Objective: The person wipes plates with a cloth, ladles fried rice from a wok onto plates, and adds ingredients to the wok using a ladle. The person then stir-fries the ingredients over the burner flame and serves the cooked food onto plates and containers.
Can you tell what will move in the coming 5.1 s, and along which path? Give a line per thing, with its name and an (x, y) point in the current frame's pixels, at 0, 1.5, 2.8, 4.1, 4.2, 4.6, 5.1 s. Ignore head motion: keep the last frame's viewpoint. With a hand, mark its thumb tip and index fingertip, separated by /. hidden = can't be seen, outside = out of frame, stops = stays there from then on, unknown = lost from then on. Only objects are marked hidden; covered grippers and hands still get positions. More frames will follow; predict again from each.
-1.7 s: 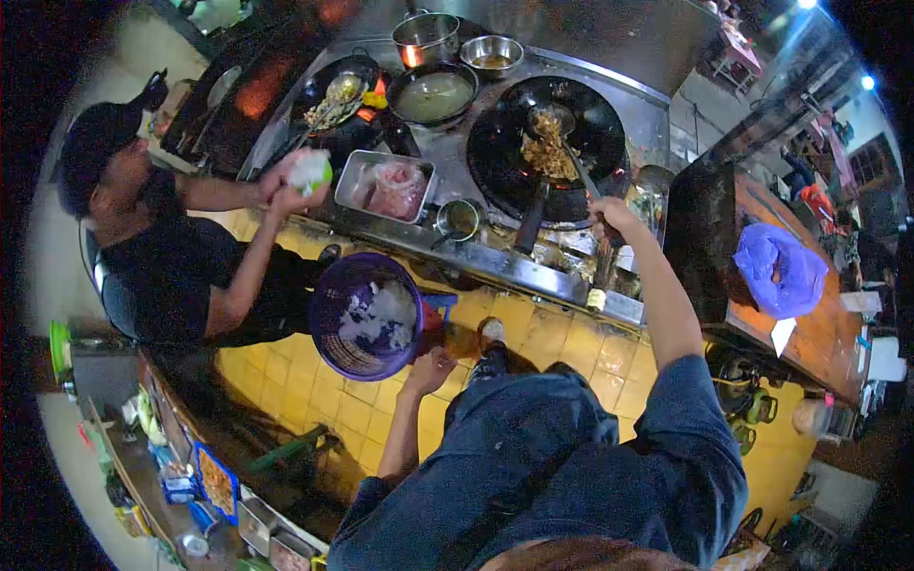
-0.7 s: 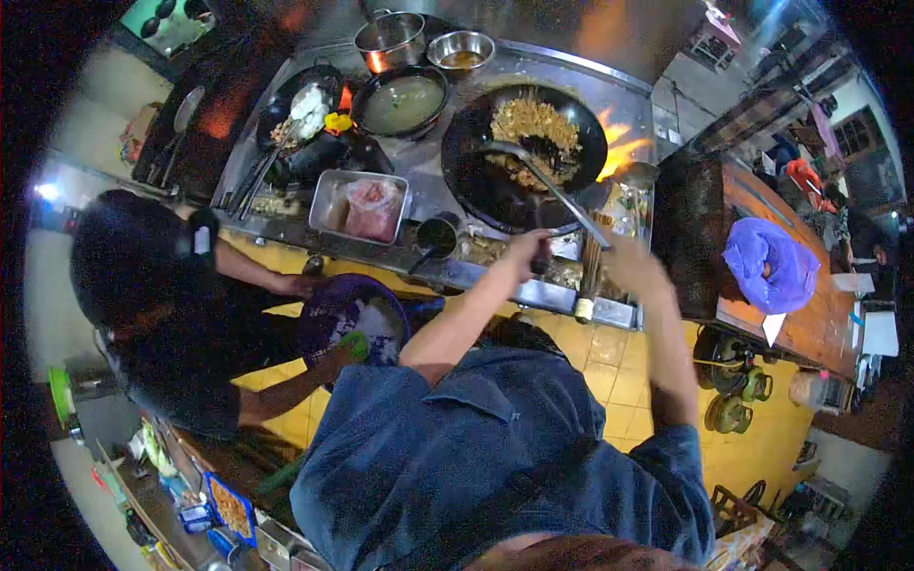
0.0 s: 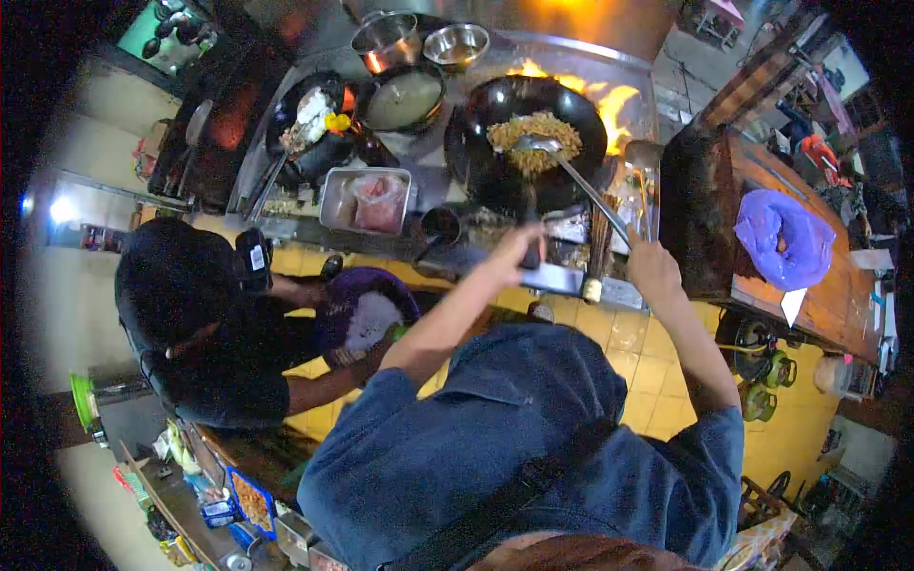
black wok with handle: (524, 146) (525, 150) (525, 134) (537, 129) (535, 130) (530, 129) (527, 141)
long metal ladle: (577, 178) (566, 168) (575, 143) (574, 137) (583, 156) (557, 162) (562, 168)
left hand: (544, 225)/(542, 239) (568, 195)/(565, 208) (537, 207)/(535, 213) (539, 214)/(534, 218) (539, 215)/(535, 215) (540, 203)/(541, 216) (563, 252)/(566, 268)
right hand: (640, 253)/(635, 227) (646, 224)/(636, 196) (588, 199)/(594, 195) (603, 209)/(607, 180) (602, 220)/(606, 192) (593, 228)/(590, 201) (627, 249)/(622, 214)

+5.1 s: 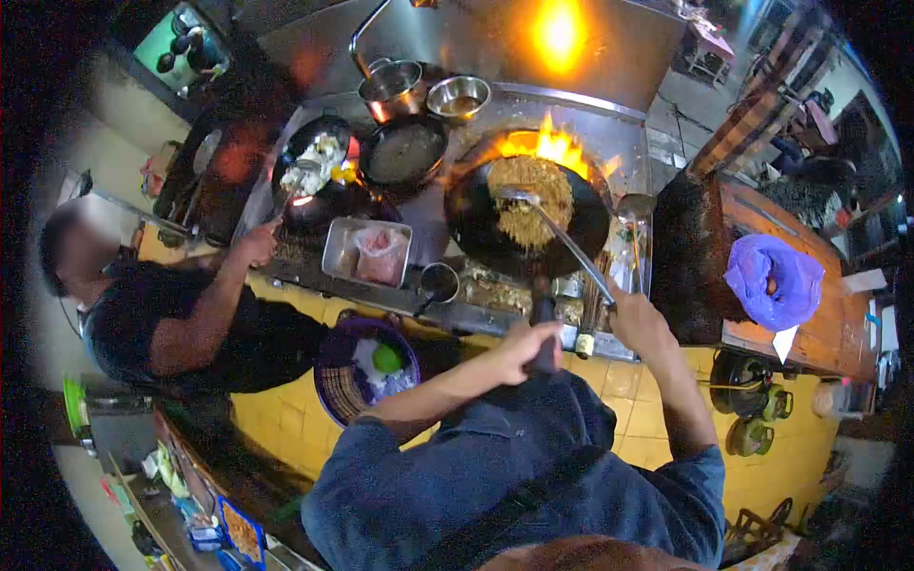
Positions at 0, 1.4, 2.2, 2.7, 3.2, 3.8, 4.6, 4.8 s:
black wok with handle: (527, 208) (520, 189) (543, 159) (543, 159) (516, 187) (502, 208) (545, 194) (561, 204)
long metal ladle: (560, 236) (557, 234) (562, 245) (581, 201) (548, 207) (541, 231) (567, 231) (585, 240)
left hand: (560, 317)/(562, 332) (520, 271)/(500, 268) unknown
right hand: (620, 312)/(616, 279) (601, 294)/(603, 273) (590, 316)/(595, 292) (598, 270)/(604, 248) (589, 279)/(590, 252) (595, 316)/(600, 287) (577, 295)/(584, 279) (580, 314)/(594, 290)

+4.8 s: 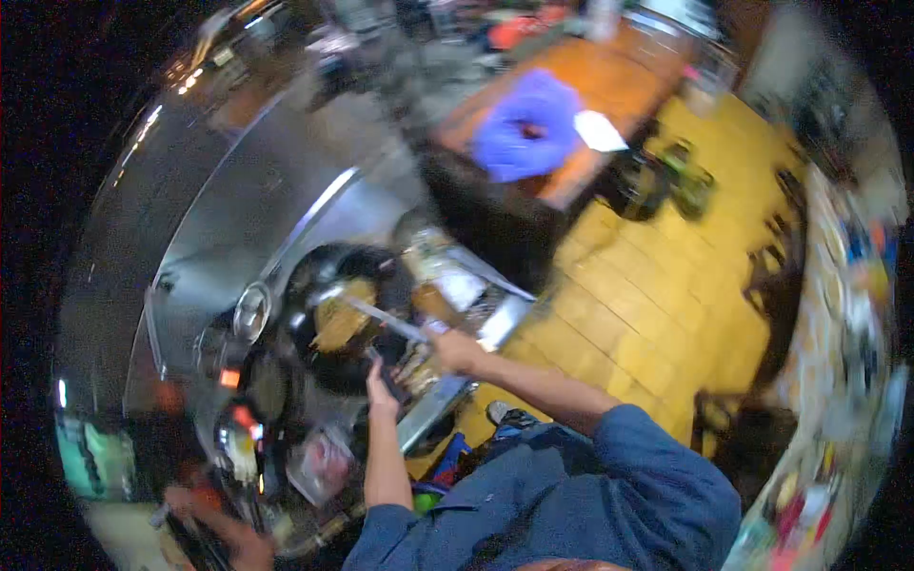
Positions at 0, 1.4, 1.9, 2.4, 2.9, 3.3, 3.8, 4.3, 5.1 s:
black wok with handle: (347, 315) (847, 327) (840, 331) (833, 301) (843, 326) (850, 345) (852, 348) (849, 344) (850, 352)
long metal ladle: (381, 315) (829, 382) (820, 449) (815, 423) (830, 372) (839, 403) (833, 412) stops
left hand: (387, 355)/(397, 363) (797, 366)/(796, 361) (799, 373)/(797, 368) (796, 364)/(794, 358) (796, 379)/(793, 372) (804, 382)/(804, 375) (808, 373)/(808, 365) stops
right hand: (440, 354)/(429, 329) (801, 444)/(813, 435) (790, 493)/(803, 487) (792, 478)/(804, 468) (802, 441)/(814, 431) (807, 451)/(818, 447) (802, 457)/(812, 453) stops

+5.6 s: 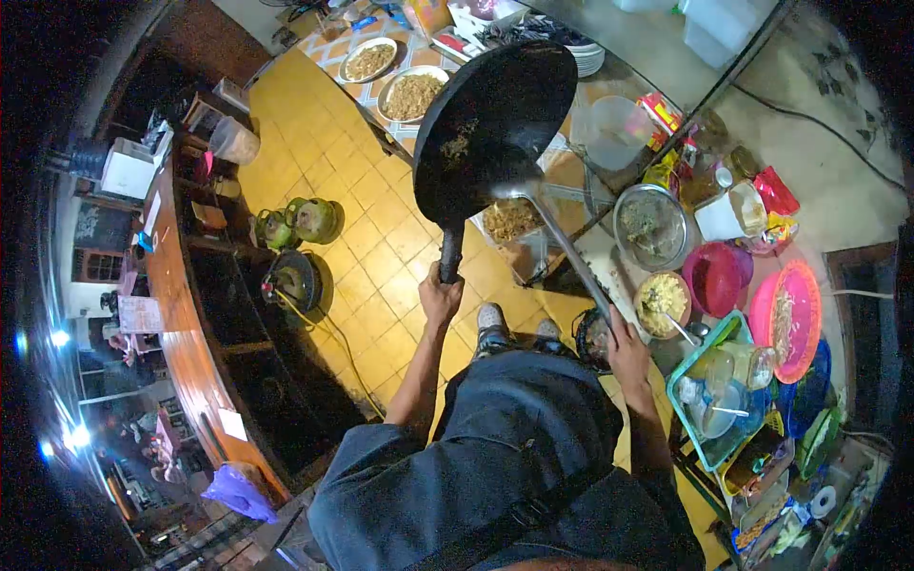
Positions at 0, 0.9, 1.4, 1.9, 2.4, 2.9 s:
black wok with handle: (493, 130) (476, 129) (470, 128) (449, 133) (397, 186) (336, 459)
long metal ladle: (561, 243) (525, 202) (536, 227) (564, 255) (596, 257) (550, 314)
left hand: (456, 273)/(449, 262) (462, 283)/(452, 270) (459, 287)/(449, 274) (463, 293)/(450, 282) (456, 341)/(440, 334) (438, 514)/(434, 516)
right hand: (614, 332)/(619, 305) (577, 308)/(584, 276) (590, 319)/(594, 289) (612, 331)/(617, 306) (629, 359)/(637, 331) (585, 343)/(586, 354)

